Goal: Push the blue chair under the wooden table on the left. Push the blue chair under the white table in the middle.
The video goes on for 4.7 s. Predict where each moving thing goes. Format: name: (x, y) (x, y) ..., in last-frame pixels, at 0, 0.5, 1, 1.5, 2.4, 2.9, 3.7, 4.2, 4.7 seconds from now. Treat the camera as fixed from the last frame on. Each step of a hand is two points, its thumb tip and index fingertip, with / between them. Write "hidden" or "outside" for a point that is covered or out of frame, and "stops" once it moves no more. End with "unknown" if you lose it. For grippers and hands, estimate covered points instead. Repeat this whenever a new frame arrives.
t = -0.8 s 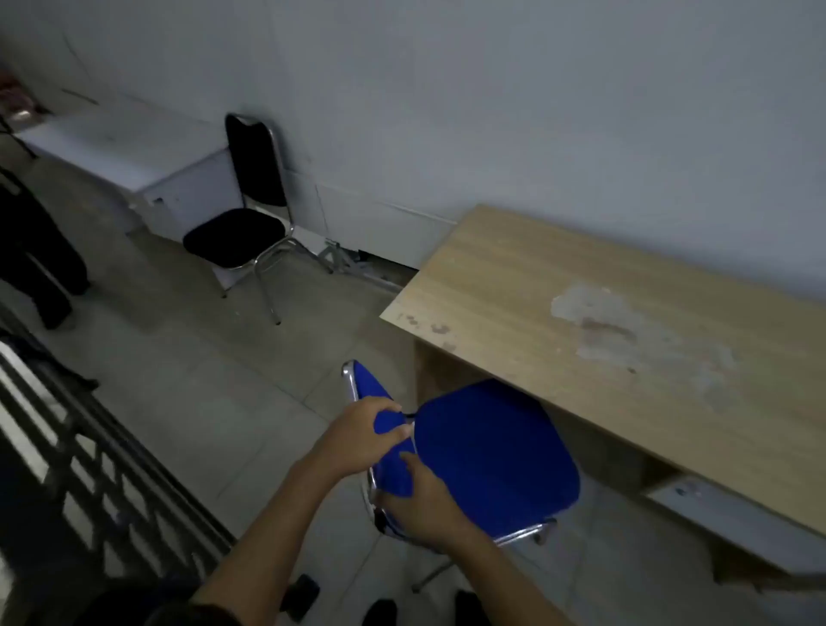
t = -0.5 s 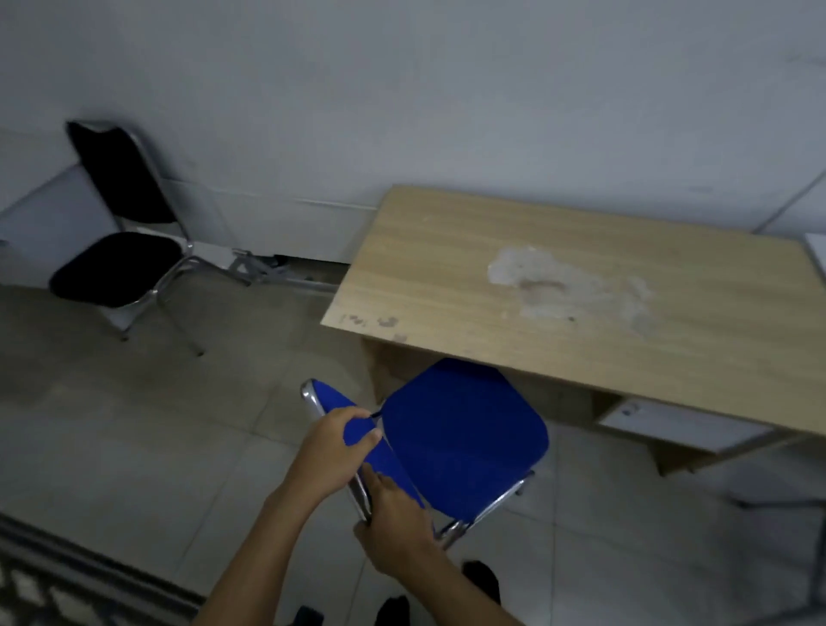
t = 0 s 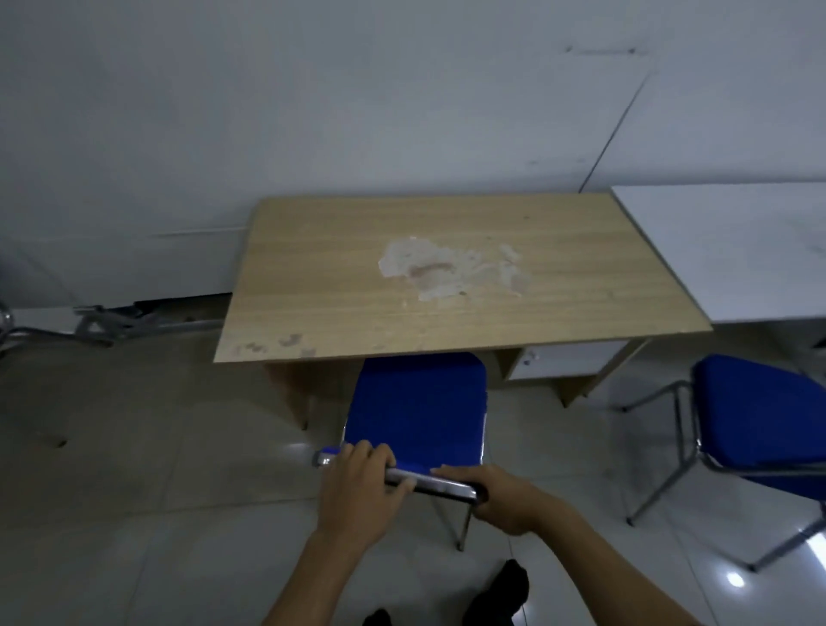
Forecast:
blue padded chair: (413, 428) (410, 446) (408, 428) (398, 390) (409, 370) stops
blue padded chair: (761, 426) (761, 426) (761, 426) (761, 426) (761, 426) (761, 426) (754, 434) (785, 431) (783, 407)
left hand: (412, 479)/(393, 472) (421, 520)/(356, 478) (410, 444)/(351, 430) (401, 350)/(351, 352) (677, 402)/(648, 380) outside outside outside outside
right hand: (478, 504)/(435, 468) (458, 542)/(494, 479) (445, 440)/(491, 413) (433, 350)/(475, 337) (677, 392)/(696, 359) outside outside outside outside

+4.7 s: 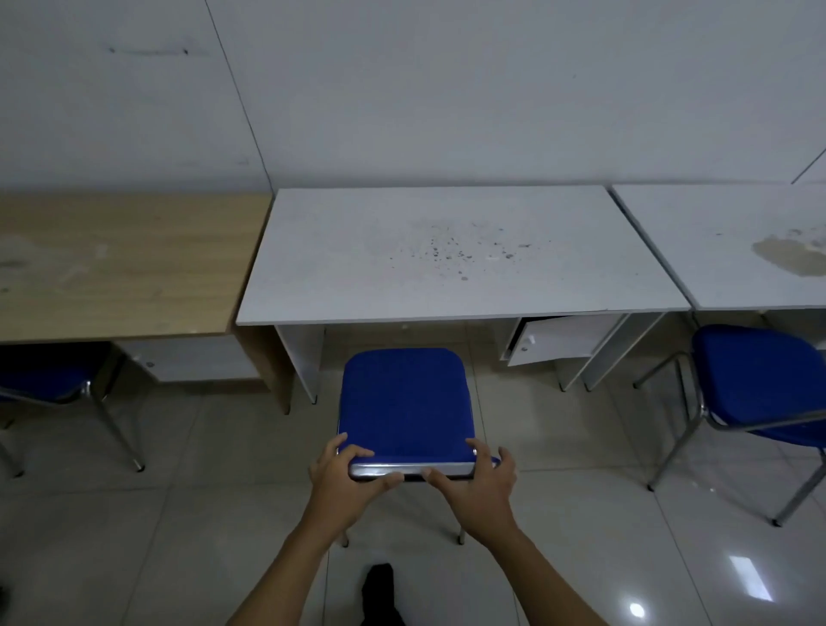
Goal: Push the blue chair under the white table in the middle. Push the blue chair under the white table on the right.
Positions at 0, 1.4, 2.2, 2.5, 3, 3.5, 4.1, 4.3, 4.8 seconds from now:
blue padded chair: (407, 416) (418, 351) (504, 341) stops
blue padded chair: (764, 385) (764, 385) (764, 385) (764, 385) (777, 390) (783, 394) (784, 390) (775, 382) (750, 360)
left hand: (401, 479)/(376, 458) (433, 301)/(418, 297) outside outside outside outside outside outside outside
right hand: (426, 470)/(464, 438) (441, 308)/(464, 296) outside outside outside outside outside outside outside

